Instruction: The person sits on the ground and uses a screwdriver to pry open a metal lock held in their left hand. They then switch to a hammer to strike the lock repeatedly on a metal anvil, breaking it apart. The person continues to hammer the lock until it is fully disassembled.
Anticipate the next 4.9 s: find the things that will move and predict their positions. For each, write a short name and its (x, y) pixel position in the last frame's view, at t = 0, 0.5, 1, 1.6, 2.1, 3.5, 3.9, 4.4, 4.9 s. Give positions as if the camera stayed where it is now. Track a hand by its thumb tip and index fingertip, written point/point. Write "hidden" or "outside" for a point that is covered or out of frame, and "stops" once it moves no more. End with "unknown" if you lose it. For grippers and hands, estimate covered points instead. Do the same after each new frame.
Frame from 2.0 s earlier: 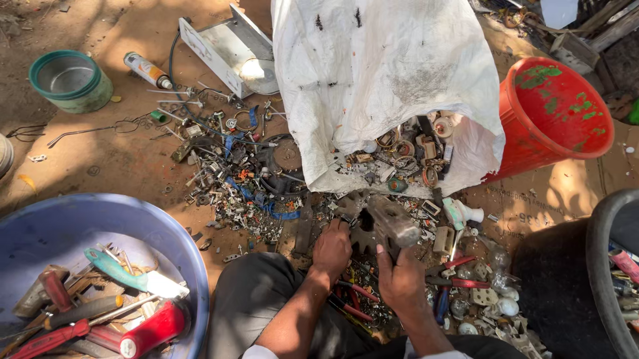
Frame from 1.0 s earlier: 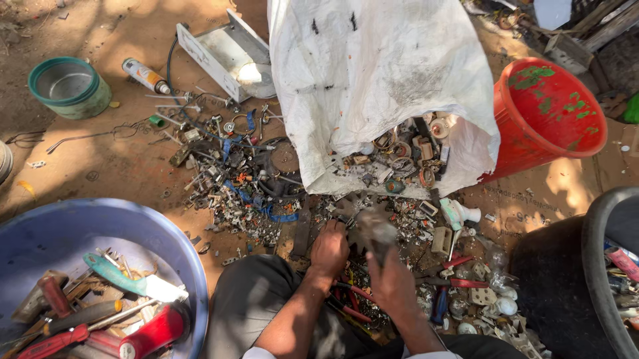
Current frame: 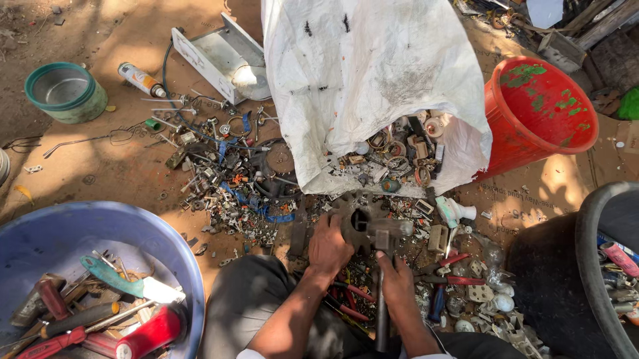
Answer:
metal hammer with dark handle: (382, 255) (394, 263) (382, 264) (385, 274) (385, 274) (375, 261) (393, 265) (376, 246) (375, 235)
small square metal lock: (339, 220) (353, 220) (366, 220) (363, 290) (362, 292) (344, 233) (342, 238) hidden hidden
left hand: (345, 238)/(340, 218) (369, 217)/(364, 218) (364, 227)/(367, 228) (354, 285)/(366, 279) (360, 279)/(366, 291) (340, 243)/(337, 229) (334, 242)/(340, 235) (332, 239)/(338, 231) (337, 238)/(341, 231)
right hand: (381, 252)/(379, 259) (391, 249)/(385, 254) (379, 258)/(380, 260) (365, 314)/(378, 285) (364, 305)/(366, 288) (360, 262)/(372, 266) (392, 254)/(388, 257) (376, 266)/(390, 240) (372, 259)/(382, 240)

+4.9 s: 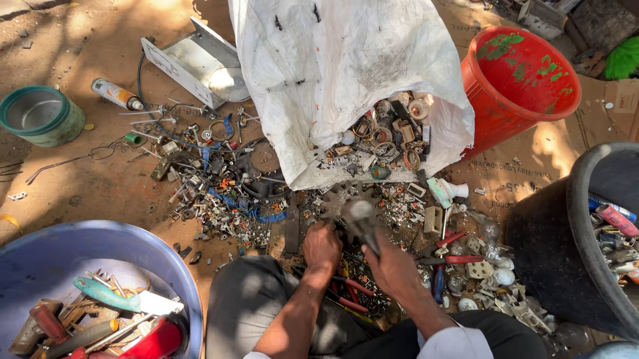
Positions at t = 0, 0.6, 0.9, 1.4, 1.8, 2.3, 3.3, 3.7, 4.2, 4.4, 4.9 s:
metal hammer with dark handle: (365, 225) (376, 224) (362, 230) (386, 250) (370, 245) (380, 266) (376, 251) (374, 247) (370, 240) (353, 239) (368, 248)
small square metal lock: hidden hidden hidden (336, 233) (351, 245) (360, 268) (362, 248) (334, 227) (329, 222) stops
left hand: (331, 232)/(334, 225) (332, 233)/(334, 226) (328, 237)/(332, 228) (329, 236)/(330, 223) (345, 252)/(350, 242) (349, 266)/(354, 255) (351, 252)/(351, 243) (321, 238)/(323, 220) (319, 236)/(324, 220) (318, 235)/(325, 220) (299, 208)/(296, 208)
right hand: (365, 249)/(374, 229) (373, 243)/(385, 223) (366, 250)/(377, 227) (376, 247)/(375, 241) (359, 262)/(363, 255) (375, 277)/(368, 272) (367, 259)/(363, 257) (367, 247)/(365, 250) (363, 258)/(373, 239) (354, 258)/(366, 237) (363, 253)/(367, 249)

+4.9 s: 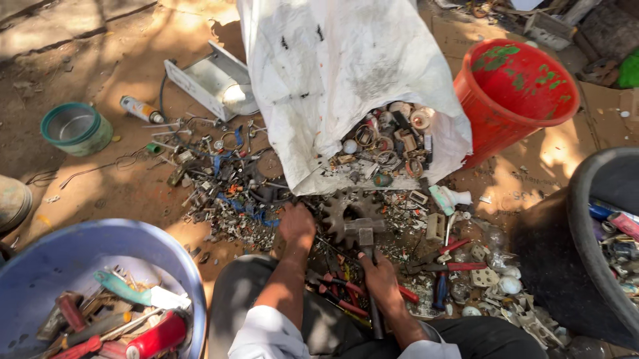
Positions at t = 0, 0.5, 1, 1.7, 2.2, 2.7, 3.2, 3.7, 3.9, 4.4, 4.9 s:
metal hammer with dark handle: (367, 249) (373, 241) (377, 231) (362, 233) (360, 231) (370, 231) (368, 229) (361, 259) (362, 259) (372, 255) (375, 240)
left hand: (303, 212)/(300, 212) (319, 235)/(329, 219) (323, 220)/(325, 215) (321, 226)/(325, 222) (322, 224)/(324, 224) (320, 225)/(324, 228) (325, 227)/(324, 223) (330, 227)/(324, 217) (330, 228)/(329, 216) (332, 231)/(329, 223) (332, 229)/(332, 221)
right hand: (363, 255)/(368, 252) (368, 254)/(376, 243) (368, 249)/(379, 229) (359, 251)/(372, 233) (355, 250)/(370, 229) (360, 246)/(370, 231) (360, 249)/(366, 238) (350, 268)/(354, 264) (349, 269)/(353, 266) (362, 260)/(363, 261) (366, 255)/(377, 244)

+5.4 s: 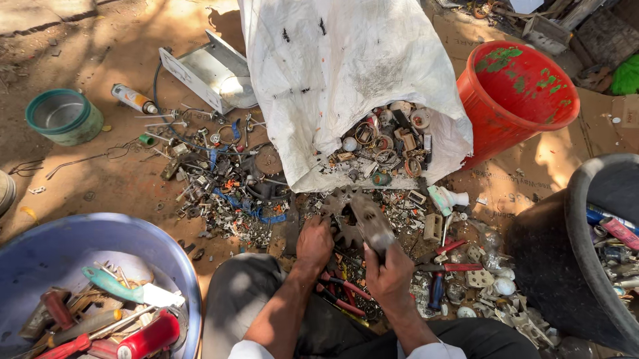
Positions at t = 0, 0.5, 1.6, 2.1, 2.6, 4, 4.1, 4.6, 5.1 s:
metal hammer with dark handle: (376, 234) (365, 236) (364, 232) (358, 232) (371, 244) (349, 238) (361, 234) (372, 264) (370, 267)
small square metal lock: (332, 225) hidden hidden hidden (327, 216) (325, 233) (326, 234) (330, 231) (310, 226)
left hand: (326, 228)/(329, 223) (327, 231)/(329, 226) (327, 230)/(331, 219) (326, 227)/(329, 221) (333, 224)/(335, 212) (322, 225)/(328, 224) (321, 225)/(326, 225) (314, 228)/(326, 222) (293, 225)/(305, 215)
right hand: (367, 247)/(375, 235) (362, 247)/(376, 228) (360, 245)/(371, 224) (358, 245)/(367, 229) (370, 246)/(378, 237) (347, 251)/(357, 234) (354, 248)/(363, 233) (359, 269)/(366, 271) (340, 229)/(347, 215)

